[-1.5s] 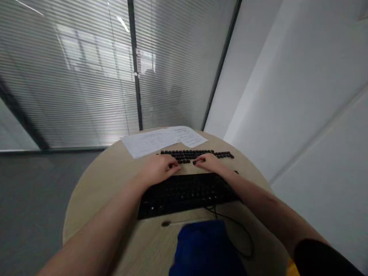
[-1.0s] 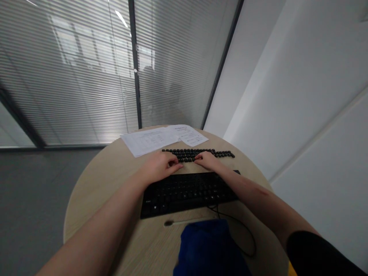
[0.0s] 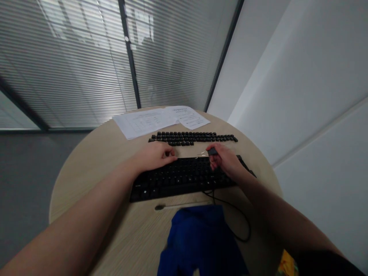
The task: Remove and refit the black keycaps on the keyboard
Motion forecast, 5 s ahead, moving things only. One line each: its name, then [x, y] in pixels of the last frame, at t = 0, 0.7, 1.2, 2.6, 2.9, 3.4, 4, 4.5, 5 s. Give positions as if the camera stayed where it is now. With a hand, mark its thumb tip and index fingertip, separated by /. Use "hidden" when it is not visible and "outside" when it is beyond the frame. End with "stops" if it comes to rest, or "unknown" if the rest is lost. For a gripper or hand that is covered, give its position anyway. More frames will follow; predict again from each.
wire keycap puller with black grip: [210, 153] [206, 163] [208, 161] [208, 165] [209, 162] [215, 158] [214, 162] [215, 161] [214, 167]
left hand: [176, 158]/[172, 159] [177, 161]/[174, 163] [177, 162]/[174, 163] [176, 161]/[174, 163] [176, 161]/[174, 163] [197, 172]/[200, 170] [197, 177]/[198, 176] [196, 168]/[197, 167] [197, 173]/[199, 171]
right hand: [214, 143]/[208, 151] [207, 152]/[206, 162] [204, 155]/[205, 165] [201, 165]/[204, 171] [210, 151]/[207, 162] [219, 146]/[212, 158] [211, 148]/[209, 164] [205, 159]/[199, 161] [200, 176]/[201, 175]

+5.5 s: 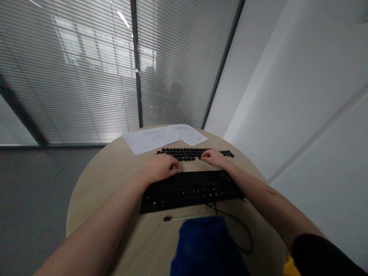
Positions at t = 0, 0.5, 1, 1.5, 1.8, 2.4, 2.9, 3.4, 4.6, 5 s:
wire keycap puller with black grip: [219, 170] [221, 164] [223, 158] [219, 165] [219, 170] [213, 176] [214, 175] [213, 175] [216, 176] [217, 174]
right hand: [202, 158]/[201, 159] [198, 160]/[198, 159] [223, 145]/[214, 154] [217, 163]/[214, 165] [216, 167]/[216, 172] [211, 167]/[212, 176] [208, 175]/[211, 182] [206, 176]/[210, 182] [209, 173]/[212, 183] [214, 166]/[216, 174]

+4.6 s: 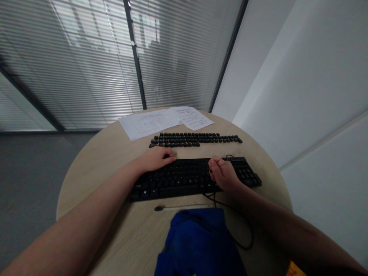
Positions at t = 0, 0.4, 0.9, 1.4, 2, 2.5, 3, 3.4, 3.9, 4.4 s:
wire keycap puller with black grip: [215, 166] [216, 163] [217, 165] [215, 167] [213, 169] [222, 162] [221, 167] [220, 171] hidden hidden
black keycap: hidden [203, 170] [205, 175] [203, 182] [202, 185] [199, 177] [204, 173] [205, 176] [209, 148] [202, 145]
left hand: [175, 159]/[170, 163] [175, 159]/[174, 160] [202, 183]/[206, 180] [202, 184]/[203, 182] [200, 186]/[201, 187] [196, 178]/[199, 177] [201, 174]/[203, 172] [203, 177]/[204, 176] [175, 155]/[175, 159] [174, 153]/[171, 156]
right hand: [208, 161]/[211, 172] [213, 154]/[216, 163] [216, 152]/[216, 163] [213, 153]/[213, 164] [210, 155]/[210, 166] [218, 147]/[219, 164] [207, 167]/[204, 169] [204, 178]/[202, 177] [209, 149]/[209, 148] [202, 146]/[201, 145]

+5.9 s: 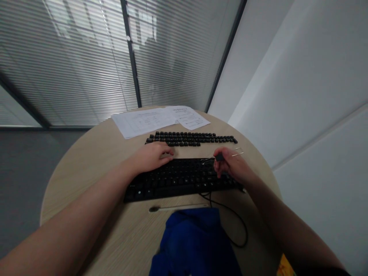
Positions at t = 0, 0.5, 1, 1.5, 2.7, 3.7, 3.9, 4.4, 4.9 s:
wire keycap puller with black grip: [220, 158] [215, 161] [213, 164] [214, 164] [214, 162] [218, 164] [215, 166] [214, 168] [229, 166]
black keycap: hidden hidden hidden hidden hidden [204, 174] [204, 179] [203, 186] [201, 172]
left hand: [171, 157]/[173, 157] [174, 161]/[173, 162] [174, 161]/[174, 162] [174, 161]/[173, 162] [173, 161]/[173, 161] [201, 181]/[207, 176] [202, 182]/[204, 180] [202, 186]/[202, 186] [199, 173]/[200, 171]
right hand: [221, 150]/[214, 157] [214, 154]/[215, 161] [210, 157]/[212, 165] [208, 165]/[211, 170] [207, 165]/[210, 169] [217, 155]/[214, 164] [217, 155]/[213, 166] [213, 159]/[212, 170] [233, 157]/[221, 169]

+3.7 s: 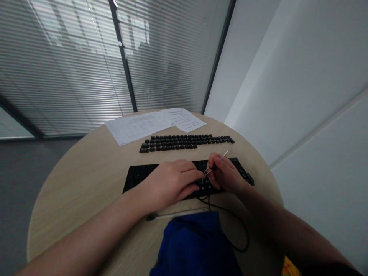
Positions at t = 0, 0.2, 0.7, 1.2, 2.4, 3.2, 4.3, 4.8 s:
wire keycap puller with black grip: [214, 167] [212, 169] [211, 172] [226, 169] hidden hidden [222, 157] [218, 162]
black keycap: [202, 178] [202, 183] [202, 191] [199, 177] [206, 152] [199, 147] stops
left hand: [198, 186]/[204, 180] [199, 187]/[202, 184] [199, 191]/[200, 191] [195, 178]/[197, 175] [170, 164]/[171, 164] [171, 164]/[171, 165] [171, 166]/[172, 165] [172, 169]/[173, 165]
right hand: [213, 157]/[211, 167] [213, 158]/[210, 169] [210, 162]/[210, 173] [229, 159]/[218, 172] [208, 154]/[207, 152] [201, 148]/[200, 146] [224, 149]/[220, 155] [217, 154]/[217, 163]

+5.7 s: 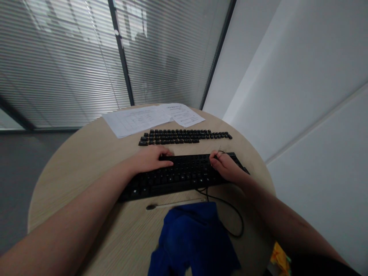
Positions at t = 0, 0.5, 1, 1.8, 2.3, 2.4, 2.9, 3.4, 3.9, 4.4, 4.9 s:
right hand: [209, 160]/[212, 164] [209, 161]/[212, 165] [207, 162]/[211, 165] [213, 156]/[213, 162] [214, 154]/[215, 163] [214, 154]/[215, 163] [211, 158]/[212, 162] [208, 162]/[211, 166] [209, 159]/[214, 167] stops

